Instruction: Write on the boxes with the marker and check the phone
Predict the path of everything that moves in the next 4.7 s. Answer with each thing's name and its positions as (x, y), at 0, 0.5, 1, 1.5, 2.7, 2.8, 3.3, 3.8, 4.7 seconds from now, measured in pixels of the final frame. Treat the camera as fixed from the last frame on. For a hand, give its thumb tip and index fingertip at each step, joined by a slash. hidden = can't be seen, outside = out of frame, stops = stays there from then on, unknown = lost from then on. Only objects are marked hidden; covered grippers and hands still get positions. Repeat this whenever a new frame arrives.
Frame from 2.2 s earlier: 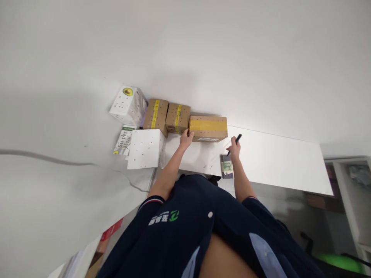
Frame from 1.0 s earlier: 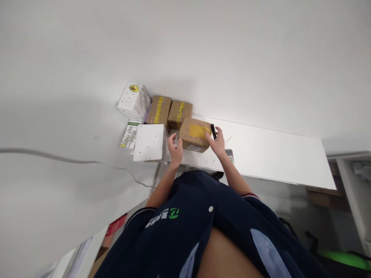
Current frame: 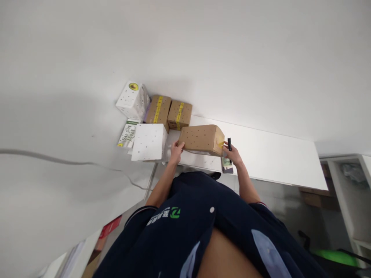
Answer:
long brown cardboard box: (202, 140) (194, 140) (194, 139) (197, 140) (200, 141) stops
black marker: (230, 150) (218, 149) (217, 149) (221, 153) (201, 145) (201, 146) (199, 147) (199, 146) (224, 152)
left hand: (183, 142)/(180, 140) (178, 143)/(175, 139) (178, 144)/(178, 139) (178, 151)/(178, 149) (186, 147)/(183, 146) stops
right hand: (222, 147)/(223, 142) (212, 142)/(212, 146) (209, 147)/(212, 143) (215, 154)/(215, 146) (193, 143)/(194, 144) (192, 144)/(193, 144) (191, 146)/(191, 146) (192, 145)/(192, 145) (219, 157)/(222, 158)

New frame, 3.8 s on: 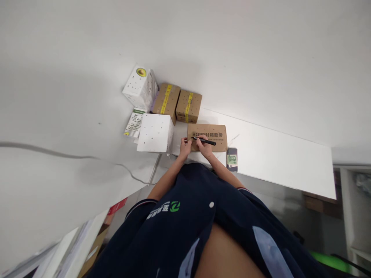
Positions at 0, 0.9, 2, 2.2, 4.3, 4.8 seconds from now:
black marker: (205, 141) (230, 150) (225, 152) stops
smartphone: (232, 159) (232, 159) (232, 156) (232, 157) (199, 154) (210, 153)
right hand: (197, 139)/(197, 138) (224, 152)/(226, 154) (226, 160)/(237, 157) (226, 160)/(238, 157) (206, 137)/(194, 141) (217, 140)/(206, 142)

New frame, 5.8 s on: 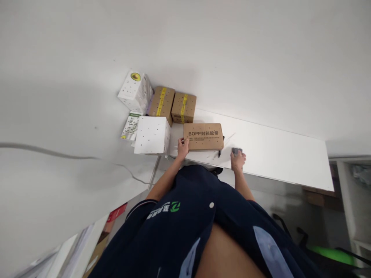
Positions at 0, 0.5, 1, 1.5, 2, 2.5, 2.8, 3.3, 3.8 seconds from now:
long brown cardboard box: (203, 137) (203, 141) (227, 118) (227, 117) (253, 124) (257, 125) stops
small brown box with label: (184, 107) (184, 107) (184, 107) (184, 107) (184, 108) (187, 109) (194, 134) (193, 138) (197, 140)
left hand: (187, 139)/(185, 139) (187, 147)/(185, 142) (210, 136)/(208, 124) (198, 136)/(198, 131) (192, 119)/(180, 108) (197, 120)/(185, 111) (200, 149)/(191, 136) (180, 141)/(182, 140) (185, 143)/(187, 142)
right hand: (232, 152)/(236, 151) (221, 133)/(221, 131) (244, 124)/(245, 121) (210, 121)/(209, 113) (238, 128)/(239, 121) (222, 136)/(224, 130) (211, 134)/(214, 130) (203, 142)/(205, 133) (207, 142)/(210, 141)

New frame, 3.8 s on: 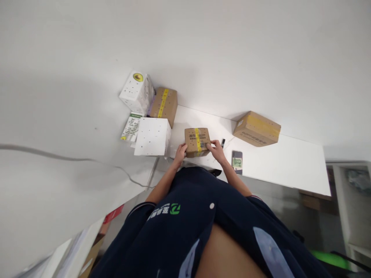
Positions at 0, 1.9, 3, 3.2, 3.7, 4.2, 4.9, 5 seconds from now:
black marker: (223, 145) (223, 145) (222, 146) (222, 149) (233, 143) (213, 135) (210, 136) (210, 135)
left hand: (185, 145)/(187, 144) (193, 146)/(190, 142) (200, 155)/(197, 147) (201, 154)/(198, 147) (201, 154)/(199, 148) (202, 154)/(198, 143) stops
right hand: (208, 144)/(210, 143) (208, 149)/(208, 146) (214, 148)/(215, 149) (220, 152)/(224, 151) (224, 138)/(225, 142) (204, 129)/(205, 129) (203, 130)/(203, 131) (203, 130)/(203, 132)

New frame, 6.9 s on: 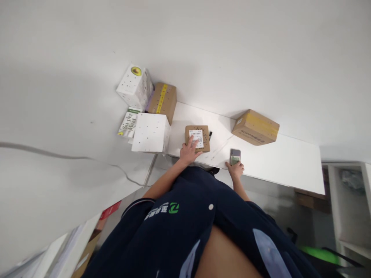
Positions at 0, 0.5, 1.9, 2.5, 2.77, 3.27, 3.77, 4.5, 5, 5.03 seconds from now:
small brown box with label: (197, 138) (198, 138) hidden (191, 133) (196, 137) (197, 138) (197, 136) (191, 121) (206, 115) (207, 115)
smartphone: (235, 158) hidden (202, 144) (204, 143) (214, 144) (228, 155) (228, 158) stops

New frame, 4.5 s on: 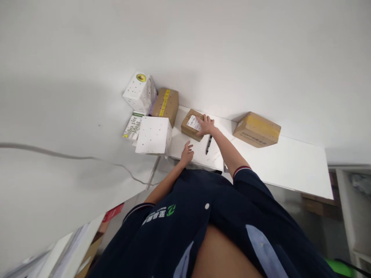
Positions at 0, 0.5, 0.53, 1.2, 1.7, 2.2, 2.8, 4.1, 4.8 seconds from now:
small brown box with label: (193, 124) (207, 118) (208, 118) (230, 122) (234, 123) stops
white avocado-print box: (154, 135) (154, 135) (154, 135) (154, 135) (158, 136) (186, 138) (191, 135) (195, 134) (199, 136)
black marker: (208, 144) (208, 144) (208, 144) (208, 144) (208, 144) (210, 139) (214, 130) (214, 145) (214, 151)
left hand: (192, 152)/(190, 141) (192, 154)/(193, 145) (192, 154)/(193, 145) (163, 144)/(158, 137) (162, 141)/(146, 138) (182, 143)/(172, 135) (175, 138)/(171, 138) (183, 143)/(181, 141) (182, 150)/(183, 145)
right hand: (197, 136)/(197, 117) (198, 125)/(196, 113) (198, 124)/(196, 113) (222, 121)/(221, 115) (214, 133)/(216, 130) unknown

